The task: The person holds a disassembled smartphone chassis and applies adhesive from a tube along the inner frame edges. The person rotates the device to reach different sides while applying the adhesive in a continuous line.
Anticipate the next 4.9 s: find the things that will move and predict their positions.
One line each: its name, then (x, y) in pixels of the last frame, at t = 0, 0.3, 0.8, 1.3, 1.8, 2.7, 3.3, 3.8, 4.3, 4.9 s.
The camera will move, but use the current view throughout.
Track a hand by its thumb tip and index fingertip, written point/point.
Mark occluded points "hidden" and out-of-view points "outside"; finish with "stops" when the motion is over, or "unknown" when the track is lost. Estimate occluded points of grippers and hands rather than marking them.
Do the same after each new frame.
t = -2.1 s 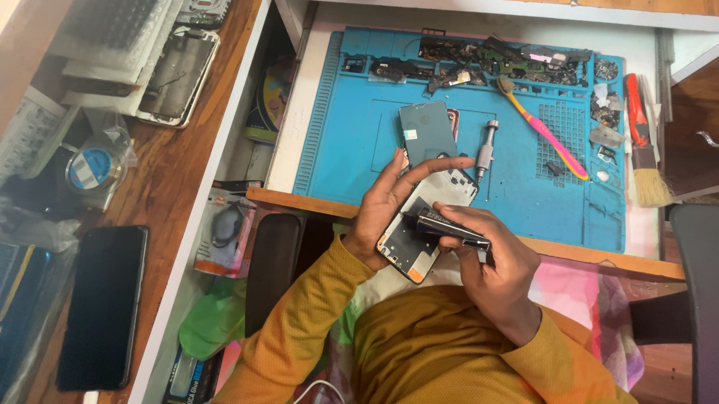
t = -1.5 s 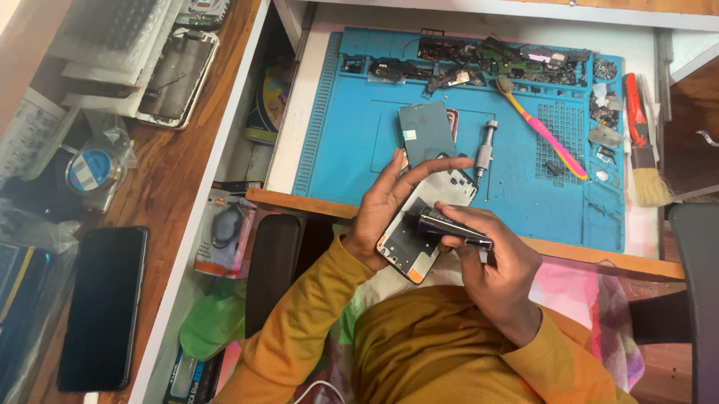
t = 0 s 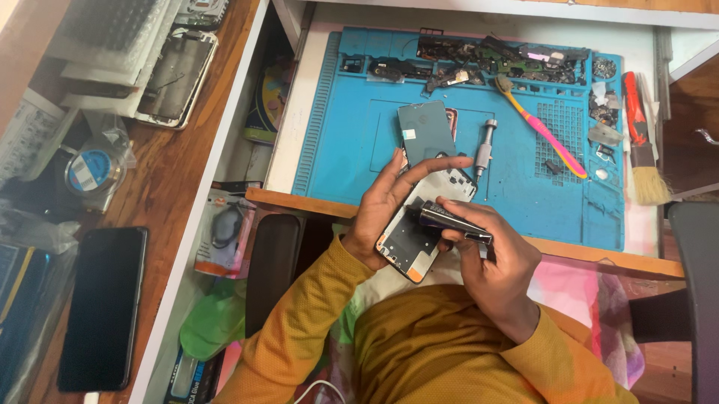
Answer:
left hand: (395, 146)/(465, 158) (396, 146)/(465, 158) (397, 149)/(462, 160) (395, 148)/(465, 159) (395, 148)/(455, 140) (395, 148)/(450, 136) stops

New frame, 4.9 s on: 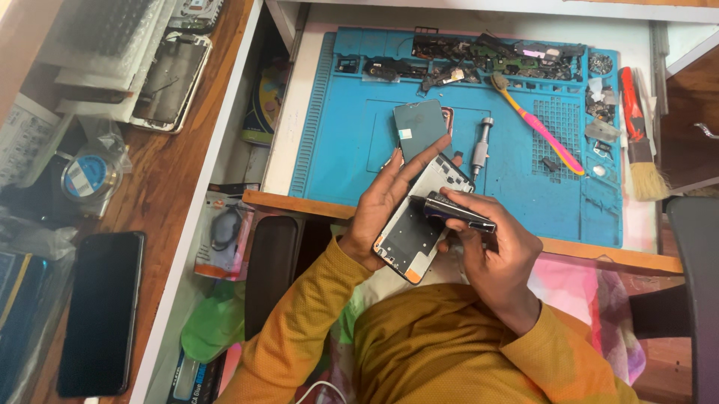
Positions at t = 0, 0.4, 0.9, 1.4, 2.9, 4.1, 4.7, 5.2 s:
black adhesive tube: (457, 212) (457, 213) (460, 206) (461, 207) (461, 205) (465, 200) stops
right hand: (454, 215)/(454, 193) (455, 214)/(454, 192) (454, 210)/(458, 189) (455, 208)/(459, 187) (456, 209)/(461, 186) (459, 203)/(464, 183) stops

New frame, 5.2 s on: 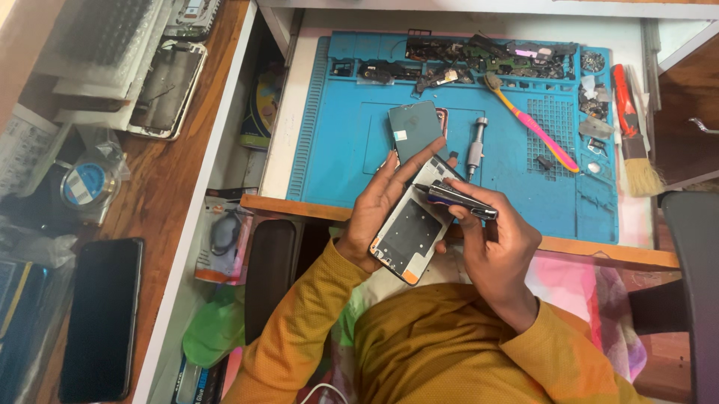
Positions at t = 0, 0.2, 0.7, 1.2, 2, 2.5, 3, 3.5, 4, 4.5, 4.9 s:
black adhesive tube: (460, 200) (461, 199) (458, 201) (462, 196) (457, 202) (458, 199) (457, 202) (471, 180) (469, 184) stops
right hand: (455, 204)/(457, 184) (455, 201)/(459, 182) (453, 205)/(456, 185) (455, 200)/(462, 179) (450, 205)/(454, 185) (454, 204)/(456, 183) (453, 208)/(453, 187) (466, 180)/(467, 164) (464, 184)/(465, 167) stops

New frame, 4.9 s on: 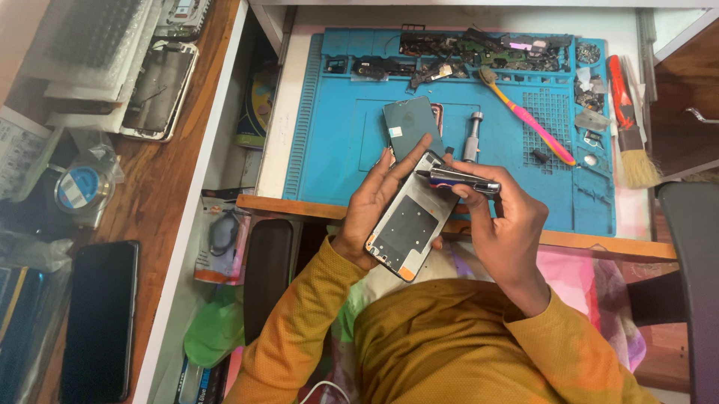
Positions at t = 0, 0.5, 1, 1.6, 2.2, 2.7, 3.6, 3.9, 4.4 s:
black adhesive tube: (462, 181) (460, 183) (459, 184) (459, 184) (465, 176) (464, 177) (480, 160) (473, 163) (473, 162)
right hand: (458, 182)/(460, 163) (456, 185)/(457, 166) (454, 186)/(457, 168) (456, 187)/(457, 168) (461, 179)/(463, 160) (461, 180)/(462, 161) (472, 161)/(475, 145) (467, 161)/(471, 147) (464, 164)/(469, 147)

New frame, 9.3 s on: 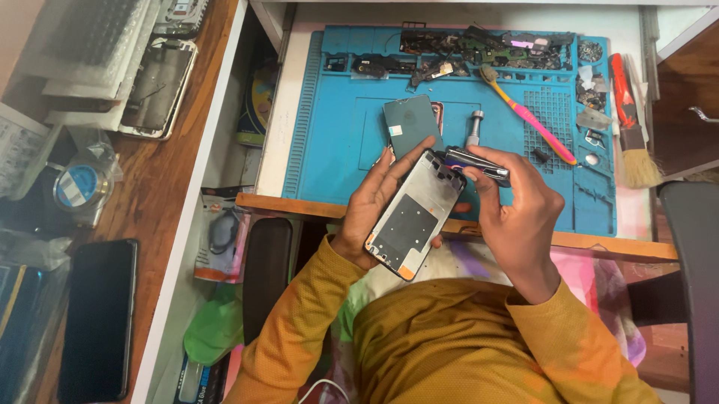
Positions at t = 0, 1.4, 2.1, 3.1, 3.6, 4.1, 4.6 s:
black adhesive tube: (475, 165) (478, 175) (479, 177) (483, 185) (484, 187) (492, 190) (495, 193)
right hand: (468, 165)/(478, 149) (478, 177)/(485, 159) (479, 181)/(485, 162) (483, 188)/(490, 169) (485, 190)/(491, 170) (494, 194)/(498, 174) (500, 199)/(501, 177)

